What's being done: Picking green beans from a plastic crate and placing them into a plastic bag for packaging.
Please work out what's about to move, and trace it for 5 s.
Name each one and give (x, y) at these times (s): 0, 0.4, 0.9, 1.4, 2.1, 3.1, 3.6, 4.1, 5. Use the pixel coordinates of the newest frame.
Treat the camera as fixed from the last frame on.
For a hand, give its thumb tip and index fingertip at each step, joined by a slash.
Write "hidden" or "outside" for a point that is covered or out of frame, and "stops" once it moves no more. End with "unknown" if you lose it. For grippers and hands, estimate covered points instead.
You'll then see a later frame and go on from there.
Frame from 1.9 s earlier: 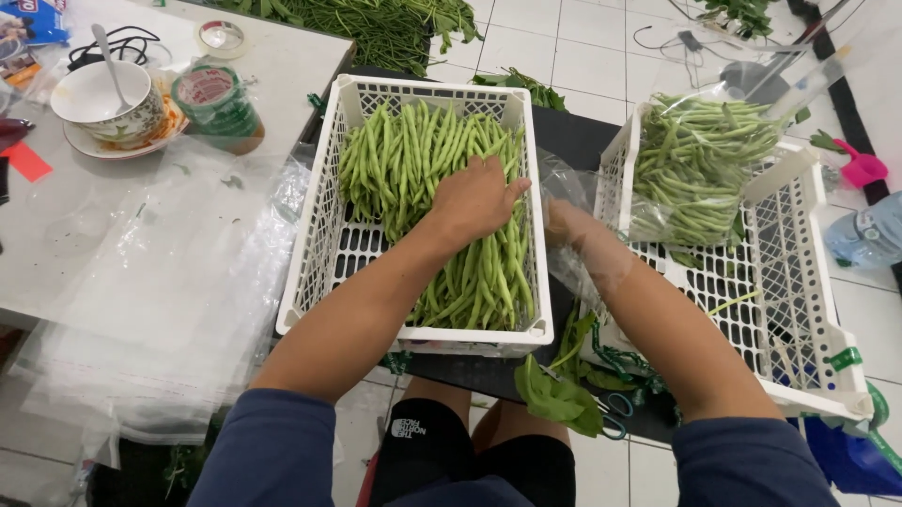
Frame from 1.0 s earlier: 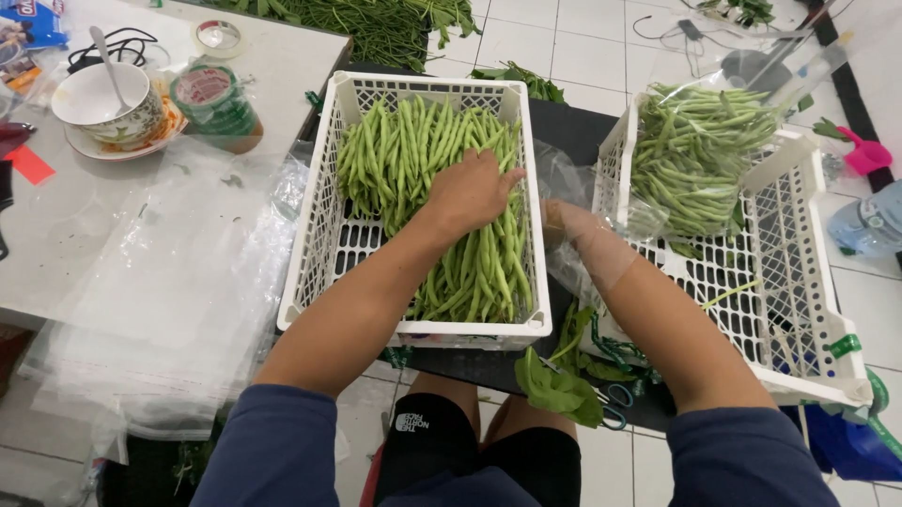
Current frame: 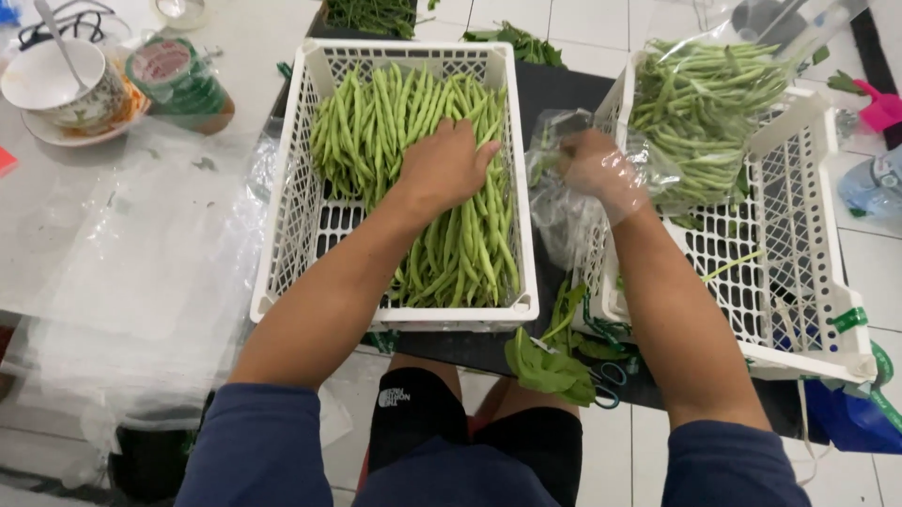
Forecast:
clear plastic bag: (581, 180) (582, 176) (584, 171) (585, 181) (574, 174) (574, 174) (568, 162) stops
small bunch of green beans: (547, 159) (543, 174) (549, 176) (560, 189) (791, 156) (520, 80) hidden hidden hidden
left hand: (495, 141)/(464, 138) (494, 144)/(464, 137) (496, 146)/(467, 134) (501, 149)/(471, 139) (527, 137)/(507, 121) (526, 122)/(521, 136) (487, 166)/(464, 187) (486, 198)/(469, 144) (500, 158)/(481, 126)
right hand: (558, 168)/(555, 163) (549, 214)/(549, 198) (544, 195)/(547, 199) (588, 214)/(568, 196) (873, 149)/(838, 153) (630, 140)/(635, 162) (571, 170)/(574, 168) (538, 195)/(546, 181) (544, 201)/(552, 184)

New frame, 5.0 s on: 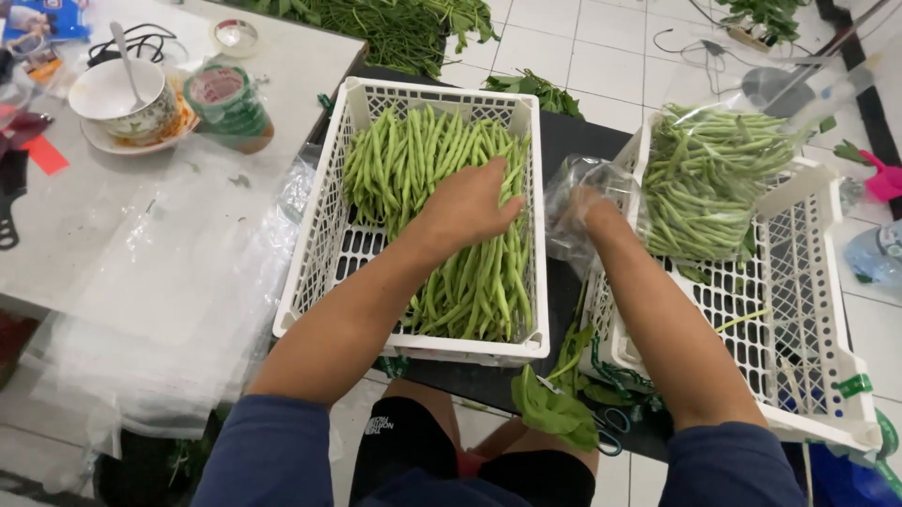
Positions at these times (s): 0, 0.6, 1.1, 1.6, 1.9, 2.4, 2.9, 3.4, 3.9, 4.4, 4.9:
clear plastic bag: (585, 204) (598, 215) (596, 217) (586, 217) (580, 220) (582, 226) (581, 208) (650, 187) (658, 201) (534, 163) (277, 101)
single green bean: hidden hidden hidden hidden hidden hidden (557, 232) (614, 161) (600, 175) (541, 198) (531, 252)
left hand: (521, 199)/(505, 168) (535, 198)/(523, 184) (536, 202)/(527, 190) (527, 195)/(520, 186) (528, 202)/(520, 189) (531, 202)/(522, 192) (533, 203)/(518, 195) (550, 197)/(538, 171) (523, 130)/(531, 121) (436, 109)/(455, 114) (168, 136)/(193, 132)
right hand: (556, 241)/(565, 225) (584, 224)/(589, 228) (567, 262)/(572, 253) (558, 256)/(564, 256) (563, 275)/(569, 274) (569, 298)/(575, 291) (561, 250)/(570, 257) (655, 179)/(653, 165) (673, 198)/(665, 176) (572, 225)/(572, 216) (514, 284)/(517, 290)

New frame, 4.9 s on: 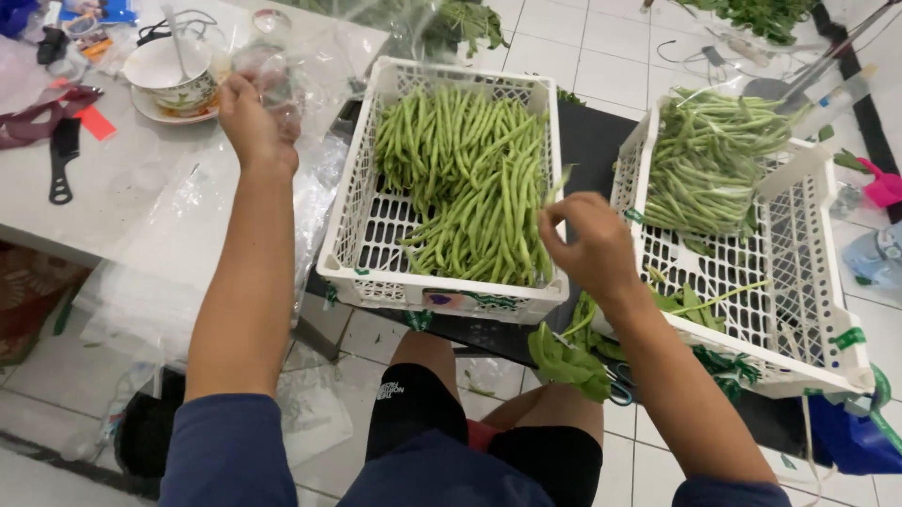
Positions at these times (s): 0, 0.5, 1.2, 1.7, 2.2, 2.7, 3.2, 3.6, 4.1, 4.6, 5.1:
clear plastic bag: (331, 56) (420, 116) (435, 120) (472, 153) (509, 154) (559, 97) (586, 65) (594, 74) (601, 85) (602, 90) (610, 88)
single green bean: (557, 189) (549, 207) hidden hidden hidden hidden hidden hidden hidden hidden hidden
left hand: (238, 81)/(259, 78) (272, 120)/(297, 121) (276, 135)/(301, 135) (330, 135)/(353, 132) (376, 142)/(400, 135) (451, 56)/(471, 54) (488, 72)/(488, 54) (504, 112)/(484, 45) (508, 101)/(474, 78) (503, 133)/(503, 123) (501, 124)/(502, 128)
right hand: (541, 218)/(543, 224) (513, 248)/(526, 253) (529, 241)/(534, 217) (547, 215)/(546, 209) (630, 192)/(613, 189) (635, 151)/(642, 129) (665, 111)/(662, 107) (673, 105)/(674, 93) (675, 105)/(677, 96) (682, 104)/(684, 99) (685, 106)/(693, 96)

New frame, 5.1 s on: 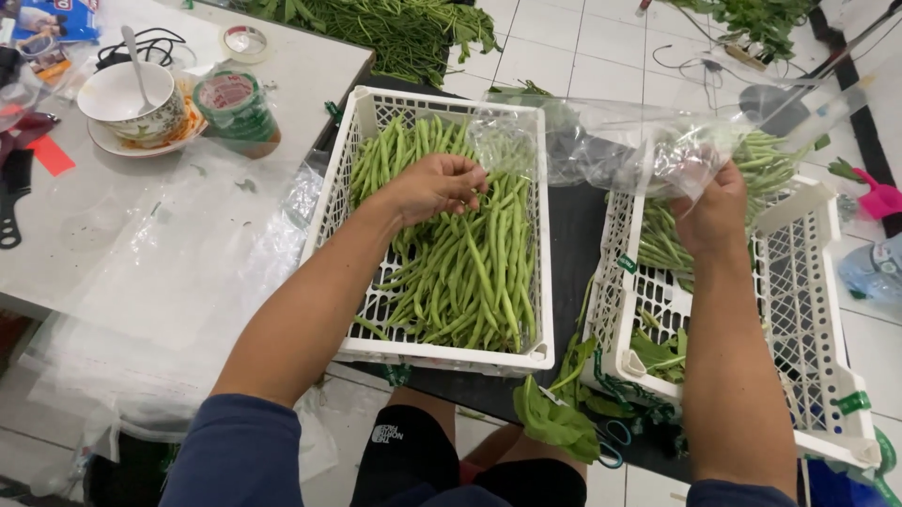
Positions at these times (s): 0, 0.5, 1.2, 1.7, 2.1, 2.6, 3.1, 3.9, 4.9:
clear plastic bag: (599, 144) (599, 144) (601, 147) (600, 148) (600, 134) (581, 118) (588, 144) (534, 181) (532, 166)
left hand: (480, 181)/(481, 184) (479, 176)/(471, 164) (482, 173)/(487, 179) (485, 174)/(490, 179) (466, 172)/(466, 180) (454, 170)/(458, 179) (436, 177)/(439, 192) (440, 151)/(435, 161) (428, 106)/(433, 117)
right hand: (681, 163)/(690, 152) (686, 164)/(695, 152) (685, 159)/(688, 149) (677, 166)/(683, 160) (709, 153)/(714, 153) (681, 170)/(674, 165) (714, 175)/(710, 180) (635, 214)/(640, 192) (660, 177)/(658, 179)

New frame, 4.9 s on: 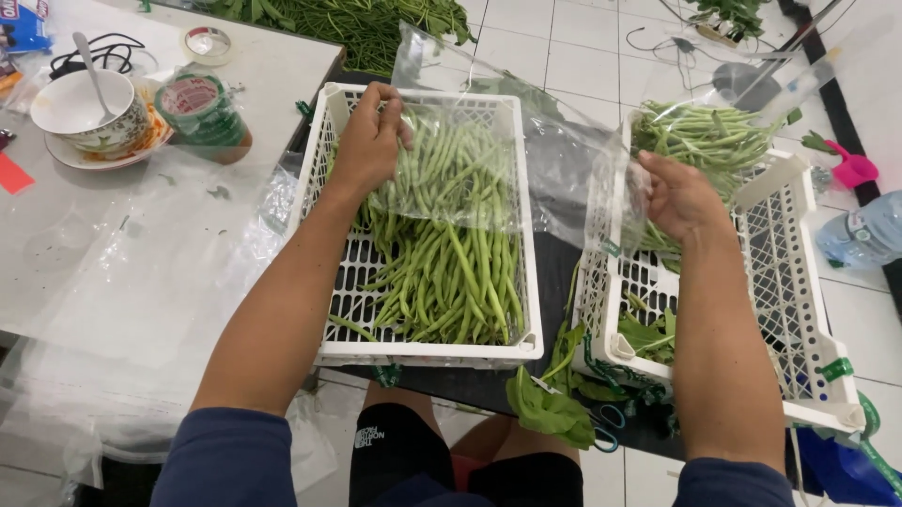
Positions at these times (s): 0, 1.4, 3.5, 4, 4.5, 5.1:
clear plastic bag: (507, 155) (544, 270) (170, 343) (76, 380) (181, 311) (180, 290)
left hand: (397, 99)/(404, 110) (376, 315)/(377, 309) outside unknown
right hand: (636, 158)/(634, 160) (650, 79)/(679, 153) outside/(250, 421) (248, 446)/(250, 440) (175, 421)/(185, 418) (176, 361)/(194, 349)

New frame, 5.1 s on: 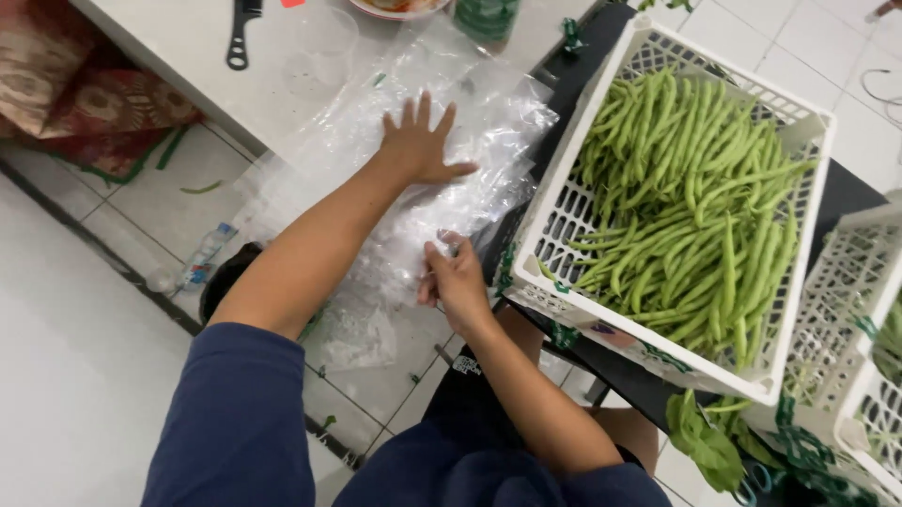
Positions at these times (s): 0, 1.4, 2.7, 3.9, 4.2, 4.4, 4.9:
plastic bag filled with green beans: (891, 345) outside outside outside (899, 312) stops
left hand: (476, 170)/(452, 103) (884, 416)/(803, 367) outside outside/(877, 250) outside/(884, 247) outside/(884, 254) outside/(878, 255)
right hand: (429, 245)/(436, 238) outside outside outside outside outside outside

